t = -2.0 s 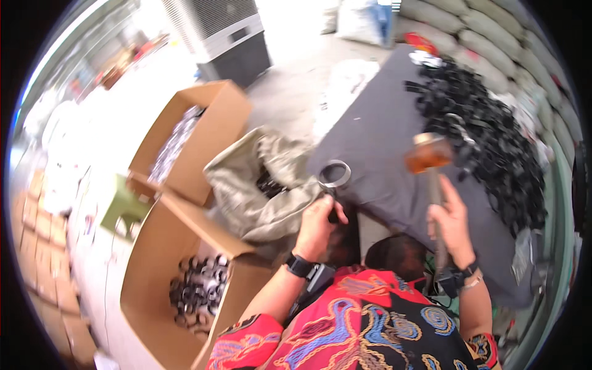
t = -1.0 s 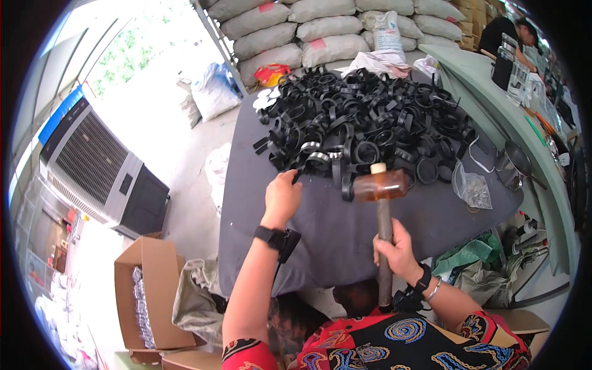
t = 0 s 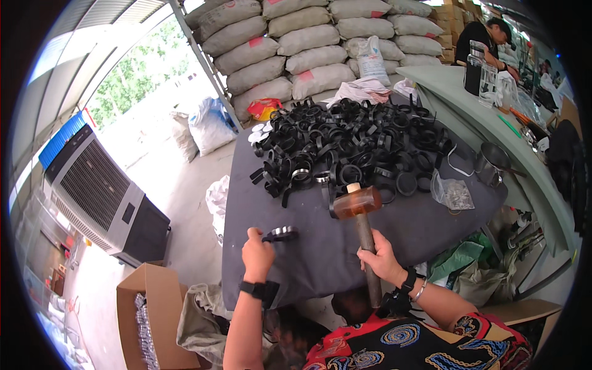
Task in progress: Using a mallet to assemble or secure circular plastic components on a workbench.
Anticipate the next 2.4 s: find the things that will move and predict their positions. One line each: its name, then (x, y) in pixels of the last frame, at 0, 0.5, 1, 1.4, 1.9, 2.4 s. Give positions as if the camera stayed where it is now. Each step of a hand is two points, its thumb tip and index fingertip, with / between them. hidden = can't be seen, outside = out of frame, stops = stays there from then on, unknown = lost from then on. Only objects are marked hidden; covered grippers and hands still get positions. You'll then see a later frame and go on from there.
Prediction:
amber-headed mallet: (362, 219) (333, 230) (279, 262) (290, 255) (283, 270) (287, 233)
black handled ring with metal band: (283, 233) (277, 282) (278, 287) (281, 282) (279, 288) (277, 286)
left hand: (266, 243)/(261, 233) (289, 303)/(280, 303) (292, 306)/(296, 311) stops
right hand: (360, 253)/(359, 231) (346, 267)/(338, 238) (313, 288)/(292, 257) (313, 276)/(299, 251) (309, 288)/(289, 260) (316, 273)/(298, 236)

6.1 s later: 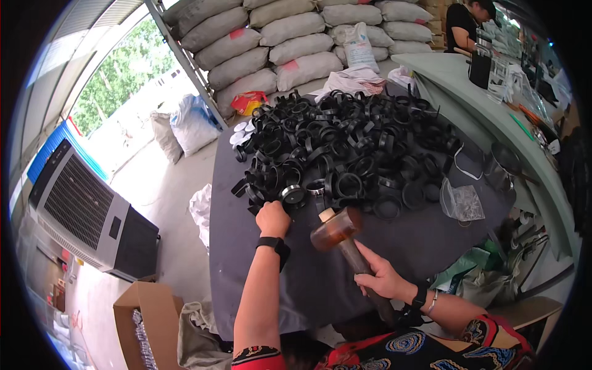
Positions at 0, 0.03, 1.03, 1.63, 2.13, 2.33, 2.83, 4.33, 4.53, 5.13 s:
amber-headed mallet: (346, 243) (346, 244) (288, 303) (287, 295) (306, 275) (314, 313) (302, 329) (280, 293) (293, 283) (291, 265)
black handled ring with metal band: (292, 194) (292, 195) (289, 310) (290, 309) (287, 310) (285, 311) (285, 317) (283, 310) stops
left hand: (282, 213)/(277, 209) (282, 215)/(278, 211) (285, 332)/(279, 331) (298, 331)/(303, 335) stops
right hand: (357, 280)/(354, 242) (357, 280)/(354, 242) (325, 321)/(297, 296) (316, 317)/(296, 288) (337, 313)/(316, 279) (348, 332)/(323, 308) (338, 344)/(304, 328) (305, 311)/(287, 283) (313, 298)/(300, 277) (305, 295)/(297, 283)

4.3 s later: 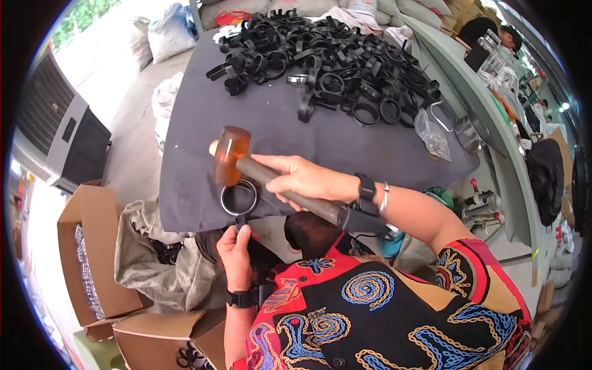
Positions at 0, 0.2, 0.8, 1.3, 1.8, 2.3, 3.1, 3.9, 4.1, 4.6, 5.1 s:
amber-headed mallet: (245, 165) (259, 160) (271, 123) (358, 54) (373, 30) (348, 29) (272, 132) (285, 202) (252, 195) (272, 143) (341, 127)
black handled ring with metal band: (239, 198) (238, 198) (241, 198) (240, 198) (241, 198) (241, 197) (242, 195) (241, 196) (242, 202) (126, 284) hidden
left hand: (247, 227)/(252, 235) (245, 227)/(250, 234) (249, 227)/(254, 233) (250, 227)/(254, 234) (250, 226)/(254, 235) (250, 225)/(253, 234) (252, 225)/(255, 231) (254, 225)/(258, 231) (253, 225)/(257, 229) (155, 305)/(157, 300) (122, 301)/(120, 288)
right hand: (272, 188)/(253, 158) (280, 177)/(266, 158) (280, 159)/(270, 151) (386, 37)/(360, 38) (400, 29)/(380, 14) (381, 33)/(363, 23) (307, 175)/(284, 125) (325, 225)/(294, 197) (295, 223)/(259, 188) (294, 184)/(284, 144) (340, 165)/(337, 143)

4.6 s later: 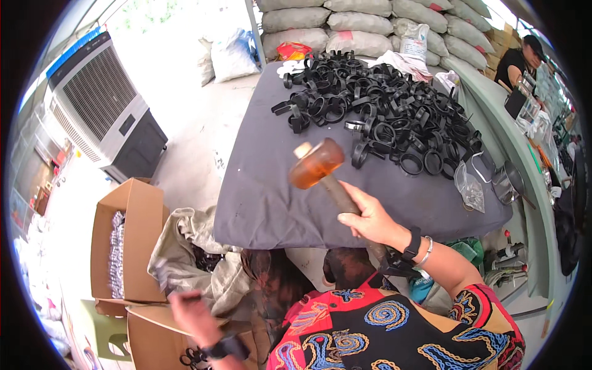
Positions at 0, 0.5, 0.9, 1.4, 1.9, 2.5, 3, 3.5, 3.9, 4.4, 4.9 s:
amber-headed mallet: (328, 181) (390, 173) (404, 172) (406, 172) (396, 170) (372, 174) (288, 168) (306, 207) (315, 237) (254, 218) (291, 204)
black handled ring with metal band: (354, 126) (354, 126) (354, 126) (354, 126) (346, 127) (275, 223) (276, 225) (280, 223) (277, 220) (275, 230) (279, 223)
left hand: (188, 300)/(191, 296) (157, 288)/(157, 277) (347, 160)/(336, 154) (352, 172)/(353, 163) (339, 142)/(339, 143) (268, 250)/(273, 261) (280, 251)/(288, 257) (283, 250)/(291, 258) stops
right hand: (342, 220)/(338, 183) (384, 208)/(384, 187) (391, 204)/(392, 190) (391, 203)/(393, 189) (382, 203)/(387, 185) (371, 211)/(369, 186) (315, 221)/(297, 179) (330, 231)/(318, 194) (340, 256)/(321, 225) (297, 242)/(267, 211) (317, 222)/(304, 188)

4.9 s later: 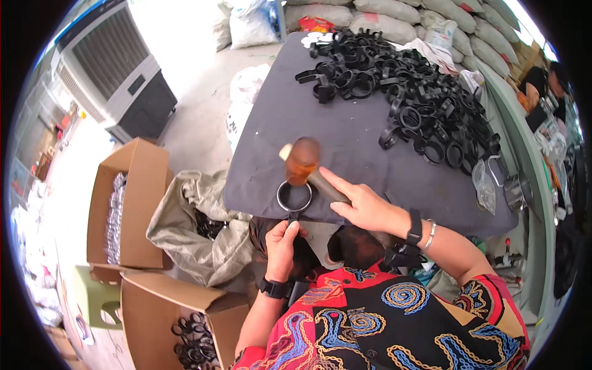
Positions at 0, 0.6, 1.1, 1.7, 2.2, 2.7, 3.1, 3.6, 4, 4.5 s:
amber-headed mallet: (314, 175) (359, 168) (357, 176) (507, 185) (496, 182) (502, 182) stops
black handled ring with metal band: (294, 195) (192, 249) hidden hidden hidden hidden hidden hidden hidden hidden
left hand: (296, 223)/(304, 232) (210, 256)/(223, 256) (195, 279)/(178, 233) (357, 241)/(337, 128) (317, 196)/(316, 167) unknown
right hand: (338, 197)/(329, 160) (376, 206)/(369, 167) (367, 217)/(368, 184) (493, 198)/(496, 194) (491, 195)/(492, 198) unknown

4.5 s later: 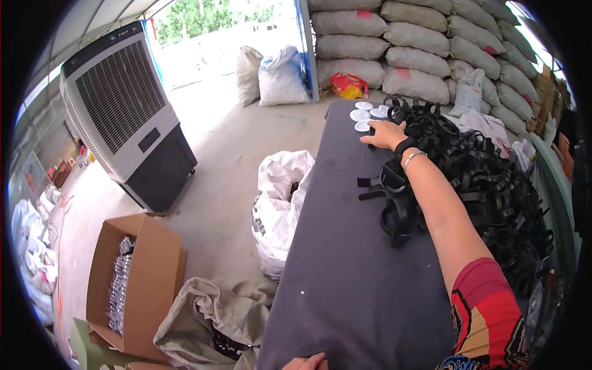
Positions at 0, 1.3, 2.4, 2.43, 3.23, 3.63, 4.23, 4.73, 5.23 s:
plain black plastic handled ring: (376, 139) (415, 151) hidden hidden hidden hidden hidden hidden hidden
cluster of black plastic rings: (396, 211) (413, 258) (471, 304) (471, 304) hidden hidden hidden hidden hidden
gray-green woven sack: (217, 328) (217, 328) (224, 331) (222, 328) (229, 332) (237, 329) (225, 341) (231, 330) (231, 332)
left hand: (320, 361)/(322, 356) (312, 342)/(313, 340) (219, 339)/(220, 336) (215, 340)/(217, 337) (239, 315)/(229, 318) (255, 311)/(242, 309) (275, 299)/(275, 295) (257, 324)/(254, 320) (244, 316)/(238, 316)
right hand: (364, 141)/(370, 121) (424, 256)/(423, 252) (456, 337)/(456, 322) (446, 347)/(446, 336) (442, 349)/(443, 339) (447, 348)/(448, 340) (281, 366)/(268, 361) (244, 319)/(248, 317) (251, 310)/(251, 298)

